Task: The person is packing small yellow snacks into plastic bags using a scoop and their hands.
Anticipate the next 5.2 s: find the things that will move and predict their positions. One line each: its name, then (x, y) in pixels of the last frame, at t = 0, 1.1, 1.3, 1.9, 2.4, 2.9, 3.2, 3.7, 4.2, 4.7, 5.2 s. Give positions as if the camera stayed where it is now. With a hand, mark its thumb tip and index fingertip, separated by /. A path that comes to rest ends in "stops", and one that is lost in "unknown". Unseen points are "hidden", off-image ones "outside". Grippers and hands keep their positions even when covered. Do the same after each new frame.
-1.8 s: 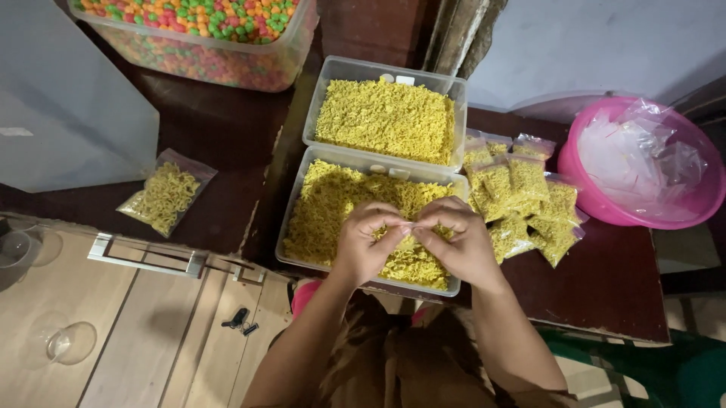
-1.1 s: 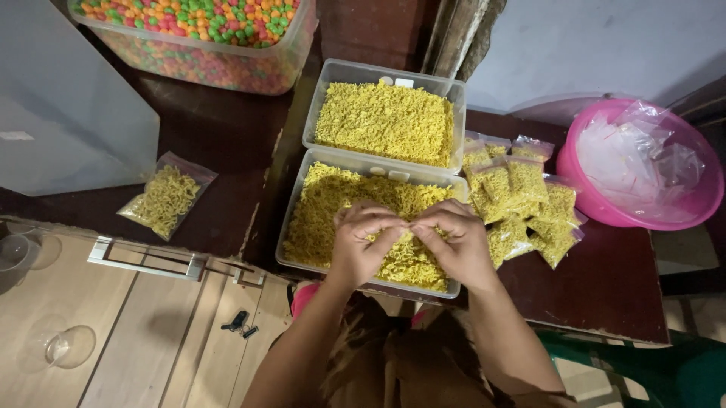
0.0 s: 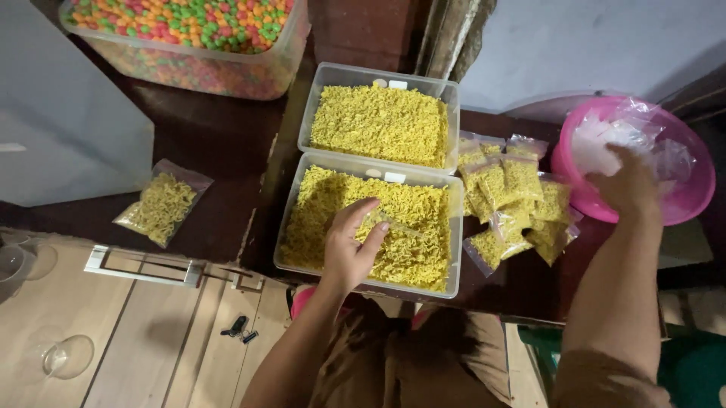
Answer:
small clear zip bag for snacks: hidden (395, 191) (387, 199) (368, 214) (389, 232) (388, 234) (384, 242) (378, 242) (331, 210) (335, 214) (344, 227)
empty clear plastic bag: hidden (411, 182) (413, 188) (527, 184) (504, 181) stops
clear plastic scoop: (395, 224) (395, 224) (395, 224) (395, 224) hidden hidden hidden hidden (391, 212) (365, 194) (373, 225)
left hand: (384, 226)/(378, 202) (380, 225)/(374, 200) (369, 223)/(368, 216) (379, 232)/(368, 239) (371, 236)/(379, 205) (384, 235)/(392, 229) (385, 235)/(375, 239) (387, 253)/(386, 211) (360, 216)/(331, 184) (355, 218)/(336, 192) (336, 232)/(337, 226)
right hand: (589, 176)/(607, 145) (419, 185)/(414, 191) (426, 191)/(419, 195) (561, 187)/(589, 162) (400, 268)/(394, 215) (399, 238)/(393, 229) (390, 250)/(383, 242) (383, 257)/(391, 264) (408, 237)/(401, 227) (385, 195)/(375, 196) (385, 223)/(377, 228)

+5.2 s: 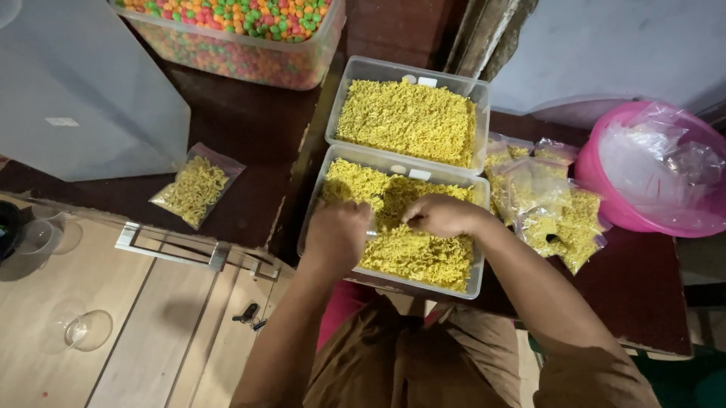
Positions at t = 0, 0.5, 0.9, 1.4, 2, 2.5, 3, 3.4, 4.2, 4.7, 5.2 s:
small clear zip bag for snacks: (368, 224) (395, 222) (385, 209) (373, 218) (390, 231) (400, 212) (368, 204) (374, 220) (412, 207) (400, 205) (404, 211)
clear plastic scoop: (397, 224) (404, 204) (400, 195) (410, 227) (411, 216) (407, 206) (415, 207) (409, 225) (419, 199) (418, 192) (423, 203)
left hand: (359, 228)/(360, 222) (402, 244)/(392, 220) (401, 225)/(389, 192) (382, 234)/(376, 213) (385, 245)/(388, 227) (412, 231)/(398, 212) (384, 218)/(374, 187) (385, 238)/(376, 216) (435, 222)/(412, 206) (418, 216)/(406, 186) (419, 221)/(414, 188)
right hand: (409, 223)/(400, 227) (415, 204)/(407, 206) (430, 197)/(431, 199) (423, 235)/(423, 239) (432, 210)/(419, 214) (416, 213)/(417, 214) (435, 199)/(428, 203) (429, 227)/(412, 217) (428, 201)/(414, 191) (448, 194)/(442, 189) (455, 208)/(456, 218)

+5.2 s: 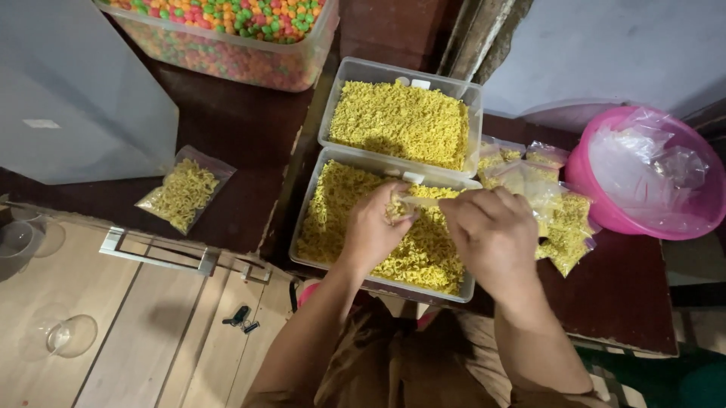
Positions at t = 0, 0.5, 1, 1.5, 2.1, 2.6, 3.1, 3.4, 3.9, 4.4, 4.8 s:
small clear zip bag for snacks: (397, 210) (396, 208) (409, 223) (411, 232) (412, 237) (408, 242) (403, 254) (407, 230) stops
clear plastic scoop: (416, 202) (434, 204) (423, 195) stops
left hand: (412, 220)/(408, 187) (411, 220)/(388, 165) (402, 227)/(390, 181) (416, 231)/(404, 234) (408, 222)/(401, 245) (404, 221)/(398, 243) (409, 228)/(398, 257) (404, 220)/(405, 234) (401, 221)/(409, 221) (400, 218)/(406, 213) (404, 226)/(409, 221)
right hand: (448, 206)/(449, 216) (465, 207)/(459, 208) (424, 214)/(423, 216) (411, 218)/(416, 232) (417, 216)/(431, 246) (427, 215)/(431, 237) (411, 227)/(412, 251) (425, 211)/(428, 227) (417, 225)/(415, 226) (436, 219)/(431, 223) (418, 232)/(421, 218)

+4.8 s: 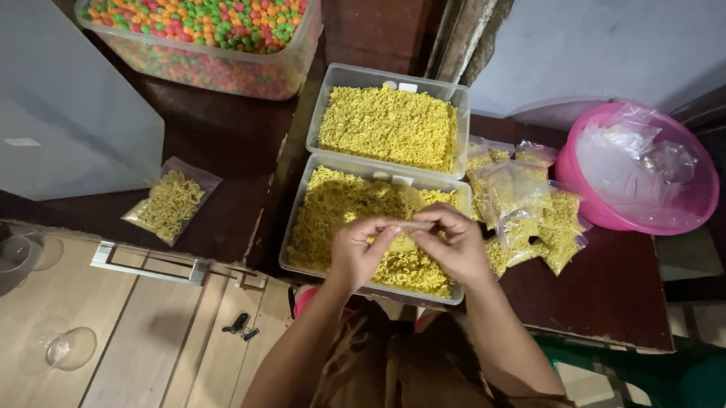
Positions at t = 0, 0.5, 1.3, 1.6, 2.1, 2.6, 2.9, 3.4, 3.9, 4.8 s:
small clear zip bag for snacks: (404, 232) (405, 239) (407, 250) (400, 243) (384, 207) (381, 215) (409, 203) (416, 217) (546, 193) (546, 193)
left hand: (395, 231)/(400, 225) (403, 236)/(407, 230) (403, 242)/(404, 244) (412, 266)/(421, 233) (407, 220)/(407, 194) (380, 223)/(382, 205) (393, 213)/(390, 187) (395, 206)/(398, 198) (381, 212)/(380, 192) (393, 221)/(392, 209)
right hand: (409, 236)/(412, 222) (410, 232)/(407, 230) (411, 242)/(410, 245) (427, 237)/(424, 214) (420, 241)/(418, 214) (437, 229)/(421, 215) (415, 226)/(424, 208) (437, 226)/(435, 217) (545, 228)/(537, 218) (647, 170)/(644, 177)

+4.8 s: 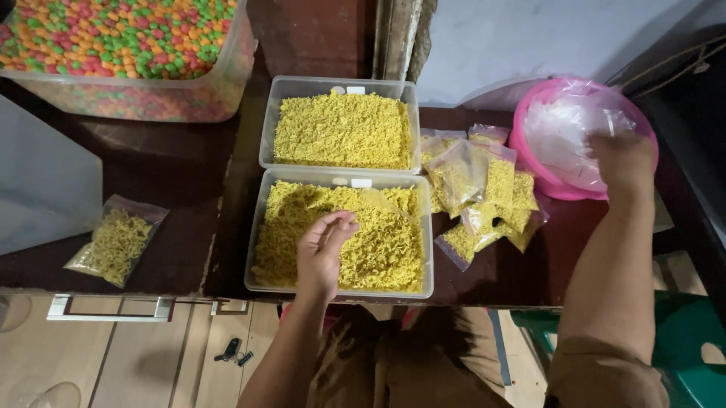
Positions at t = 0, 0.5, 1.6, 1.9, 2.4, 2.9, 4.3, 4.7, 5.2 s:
clear plastic scoop: (378, 202) (378, 202) hidden hidden (371, 197) (365, 212) (331, 216) (363, 199) (355, 237)
small clear zip bag: hidden (619, 115) (343, 224) (336, 233) (305, 218) (316, 221) (323, 226) (299, 222) (318, 240)
left hand: (352, 227)/(350, 215) (350, 230)/(354, 218) (349, 239)/(351, 234) (348, 241)/(347, 211) (331, 232)/(307, 199) (338, 226)/(317, 198) (348, 243)/(327, 208) (316, 230)/(306, 206) (326, 249)/(323, 229)
right hand: (590, 141)/(588, 147) (638, 119)/(634, 125) (352, 227)/(351, 211) (349, 247)/(351, 252) (377, 206)/(372, 203) (383, 222)/(378, 224) (340, 218)/(346, 223) (374, 198)/(380, 201) (366, 246)/(359, 245)

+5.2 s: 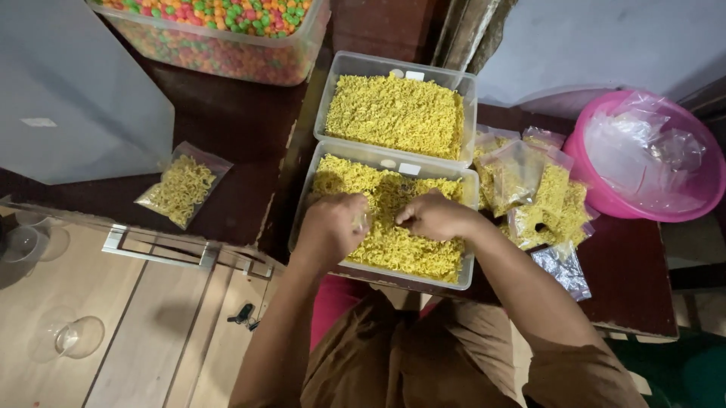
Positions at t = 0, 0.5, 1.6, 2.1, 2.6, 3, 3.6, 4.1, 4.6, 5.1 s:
clear plastic scoop: (394, 223) (404, 204) (403, 198) (394, 224) (408, 207) (403, 195) (426, 178) (386, 234) (403, 213) (406, 199)
small clear zip bag: (360, 221) (390, 214) (350, 190) (365, 218) (397, 216) (401, 204) (378, 202) (362, 204) (381, 224) (405, 210)
left hand: (366, 231)/(366, 211) (400, 231)/(393, 213) (379, 199)/(369, 177) (363, 228)/(371, 215) (401, 235)/(393, 218) (418, 226)/(400, 202) (388, 213)/(389, 166) (377, 218)/(367, 158) (378, 235)/(396, 182) (425, 228)/(406, 163)
right hand: (407, 234)/(399, 231) (414, 197)/(402, 194) (421, 198)/(414, 197) (411, 228)/(401, 224) (419, 203)/(408, 202) (419, 199)/(418, 204) (453, 167)/(450, 176) (391, 234)/(388, 237) (419, 209)/(406, 209) (418, 205)/(421, 206)

